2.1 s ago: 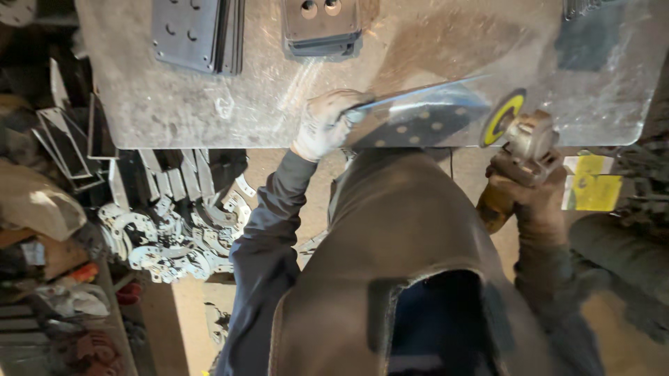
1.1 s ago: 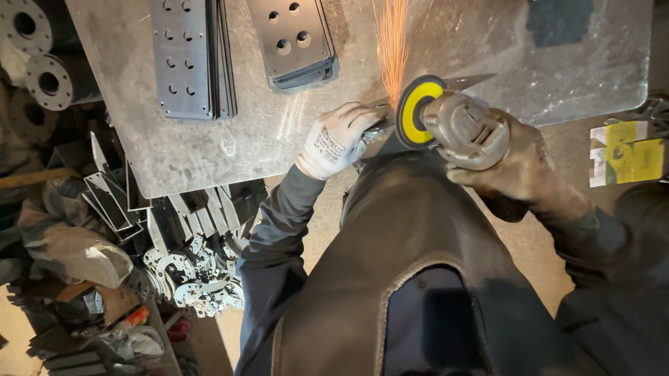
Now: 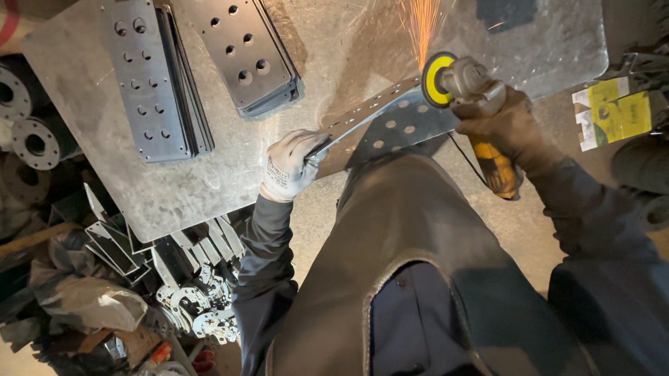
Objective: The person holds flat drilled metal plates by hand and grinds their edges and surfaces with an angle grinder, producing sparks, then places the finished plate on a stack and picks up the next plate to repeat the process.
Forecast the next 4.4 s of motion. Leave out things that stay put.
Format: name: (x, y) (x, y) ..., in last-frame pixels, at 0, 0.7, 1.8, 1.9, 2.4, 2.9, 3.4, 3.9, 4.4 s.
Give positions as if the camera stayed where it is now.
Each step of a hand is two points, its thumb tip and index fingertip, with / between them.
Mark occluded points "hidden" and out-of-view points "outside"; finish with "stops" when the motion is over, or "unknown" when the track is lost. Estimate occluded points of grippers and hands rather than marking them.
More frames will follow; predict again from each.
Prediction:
yellow angle grinder: (478, 110) (503, 102) (407, 134) (400, 138) (422, 119) (455, 102) (484, 95) (494, 92) (500, 121)
drilled flat metal plate: (382, 108) (386, 104) (390, 88) (389, 88) (365, 116) (378, 103) (391, 91) (390, 98) (356, 123)
left hand: (320, 151)/(323, 136) (321, 143)/(323, 134) (333, 148)/(332, 122) (336, 151)/(334, 129) (331, 151)/(333, 130) (328, 151)/(331, 131) (327, 148)/(332, 130) (318, 154)/(321, 134) (303, 141)/(295, 135)
right hand: (457, 126)/(461, 102) (487, 102)/(485, 91) (396, 172)/(405, 104) (392, 177)/(398, 108) (406, 153)/(420, 100) (437, 129)/(450, 90) (464, 104)/(469, 76) (484, 86)/(480, 76) (487, 127)/(494, 91)

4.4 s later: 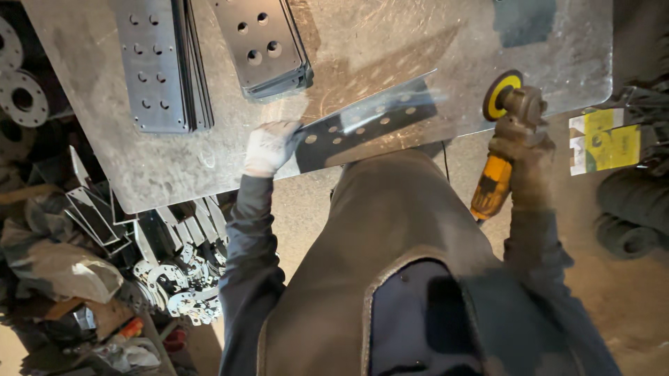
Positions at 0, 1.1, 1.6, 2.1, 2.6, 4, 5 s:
yellow angle grinder: (510, 136) (500, 155) (488, 154) (489, 152) (487, 156) (473, 134) (529, 167)
drilled flat metal plate: (366, 120) (360, 123) (362, 126) (363, 127) (364, 129) (367, 136) (359, 124)
left hand: (311, 131)/(303, 124) (403, 117)/(407, 107) (402, 120)/(407, 105) (402, 120)/(408, 105) (401, 125)/(407, 106) (435, 142)/(420, 110) (425, 110)/(442, 93)
right hand: (497, 140)/(508, 106) (483, 175)/(480, 138) (468, 174)/(471, 141) (471, 170)/(470, 141) (467, 178)/(475, 145) (464, 163)/(485, 112) (506, 185)/(518, 157)

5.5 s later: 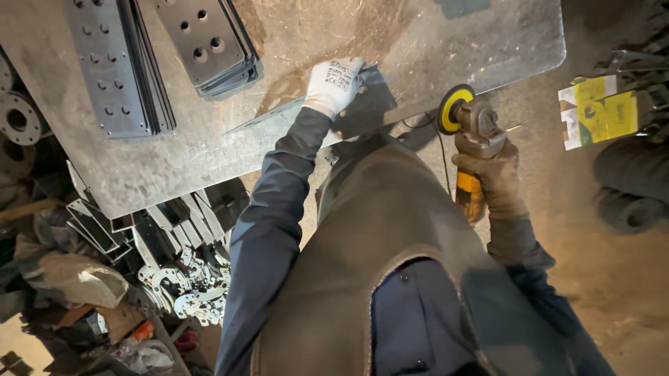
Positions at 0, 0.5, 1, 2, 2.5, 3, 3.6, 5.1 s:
yellow angle grinder: (477, 138) (466, 124) (455, 122) (445, 133) (457, 133) (478, 107) (477, 90) (481, 102)
drilled flat metal plate: (303, 107) (325, 103) (328, 110) (321, 115) (329, 112) (352, 76) (355, 85) (333, 61)
left hand: (369, 71)/(364, 63) (361, 103)/(370, 90) (369, 115)/(373, 102) (357, 131)/(370, 117) (350, 126)/(365, 109) (354, 79)/(361, 58) (381, 82)/(392, 59) (338, 35)/(317, 27)
right hand: (454, 158)/(466, 126) (446, 153)/(450, 126) (438, 153)/(440, 117) (429, 171)/(434, 124) (443, 150)/(441, 110) (445, 141)/(484, 81) (443, 128)/(486, 65) (453, 126)/(468, 88)

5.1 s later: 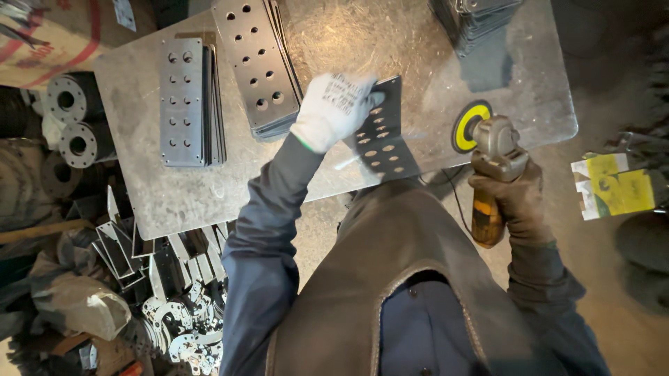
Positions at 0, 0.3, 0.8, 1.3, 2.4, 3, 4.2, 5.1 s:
yellow angle grinder: (495, 159) (476, 141) (394, 146) (399, 134) (383, 156) (407, 155) (400, 162) (416, 143)
drilled flat metal plate: (374, 117) (354, 126) (332, 140) (327, 144) (314, 166) (319, 162) (341, 154) (347, 151)
left hand: (381, 98)/(365, 92) (340, 121)/(329, 120) (312, 144)/(316, 131) (314, 152)/(312, 136) (296, 177)/(296, 166) (285, 184)/(280, 175) (313, 182)/(312, 169) (315, 180)/(311, 171)
right hand: (471, 177)/(484, 147) (452, 177)/(468, 130) (383, 181)/(400, 113) (395, 169)/(393, 128) (383, 180)/(376, 150) (401, 171)/(396, 151) (397, 187)/(399, 154) (403, 168)/(409, 144)

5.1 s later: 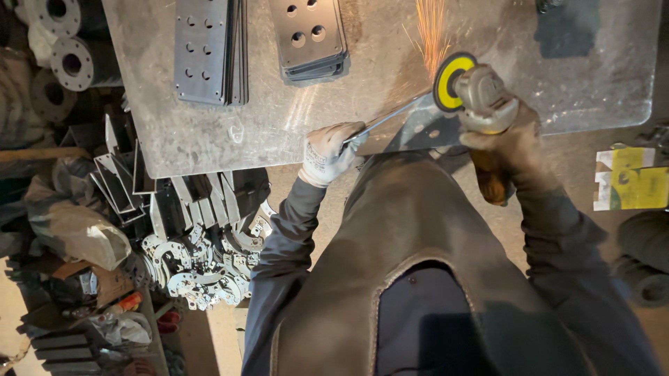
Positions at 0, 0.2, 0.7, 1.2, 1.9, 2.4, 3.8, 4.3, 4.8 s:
yellow angle grinder: (484, 110) (500, 108) (516, 109) (522, 135) (536, 156) (536, 152) (516, 153) (521, 155) (530, 157)
drilled flat metal plate: (406, 109) (409, 107) (409, 109) (384, 123) (372, 115) (388, 118) (388, 126) (401, 122) (398, 113)
left hand: (360, 138)/(360, 126) (357, 137)/(357, 126) (343, 135)/(344, 126) (336, 137)/(324, 132) (437, 87)/(432, 78) (436, 131)/(439, 115) (418, 143)/(431, 132) (412, 140)/(429, 127) (441, 121)/(449, 104)
right hand: (461, 137)/(475, 110) (479, 126)/(490, 98) (504, 110)/(501, 101) (506, 144)/(513, 116) (511, 169)/(521, 145) (510, 174)/(523, 143) (500, 186)/(504, 150) (508, 168)/(507, 146) (499, 177)/(550, 140)

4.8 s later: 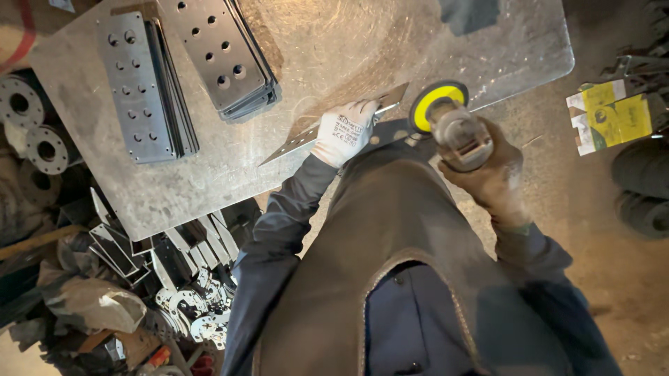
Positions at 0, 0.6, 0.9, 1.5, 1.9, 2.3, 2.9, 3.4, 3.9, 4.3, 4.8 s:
yellow angle grinder: (460, 138) (459, 119) (458, 126) (467, 132) (471, 130) (455, 124) (411, 105) (403, 116) (419, 120) (423, 121) (427, 119)
drilled flat metal plate: (332, 125) (337, 126) (338, 125) (337, 105) (357, 100) (340, 105) (329, 112) (310, 125) (264, 152) (293, 160) (307, 156)
left hand: (375, 122)/(377, 105) (380, 121)/(383, 105) (367, 124)/(372, 109) (323, 121)/(316, 109) (361, 106)/(348, 103) (340, 115)/(327, 112) (319, 127)/(312, 120) (282, 147)/(281, 131) (235, 185)/(242, 180) (275, 205)/(285, 206) (306, 202)/(319, 207)
right hand: (438, 163)/(473, 116) (440, 147)/(455, 108) (444, 144)/(443, 116) (450, 149)/(453, 122) (453, 149)/(463, 115) (431, 152)/(458, 100) (403, 150)/(402, 100) (395, 131)/(392, 106) (412, 139)/(414, 112) (413, 140)/(413, 113) (422, 140)/(419, 118)

